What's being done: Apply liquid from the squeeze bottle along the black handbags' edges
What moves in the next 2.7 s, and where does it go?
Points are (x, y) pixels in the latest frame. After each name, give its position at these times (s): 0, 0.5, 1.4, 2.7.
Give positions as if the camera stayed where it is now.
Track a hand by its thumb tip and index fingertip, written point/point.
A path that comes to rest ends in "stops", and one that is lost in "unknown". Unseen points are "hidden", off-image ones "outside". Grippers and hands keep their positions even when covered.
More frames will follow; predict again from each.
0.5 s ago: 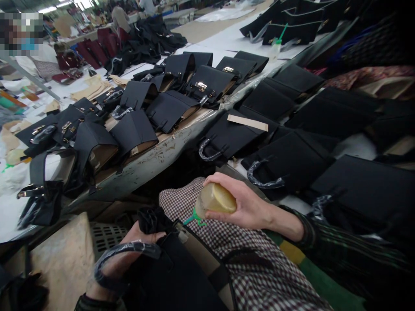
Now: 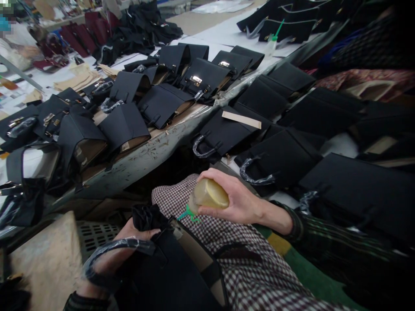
squeeze bottle with green nozzle: (207, 195) (212, 202) (213, 203) (227, 196)
right hand: (198, 214)/(199, 182) (204, 220)/(201, 190) (206, 221)/(204, 191) (221, 203)/(222, 184)

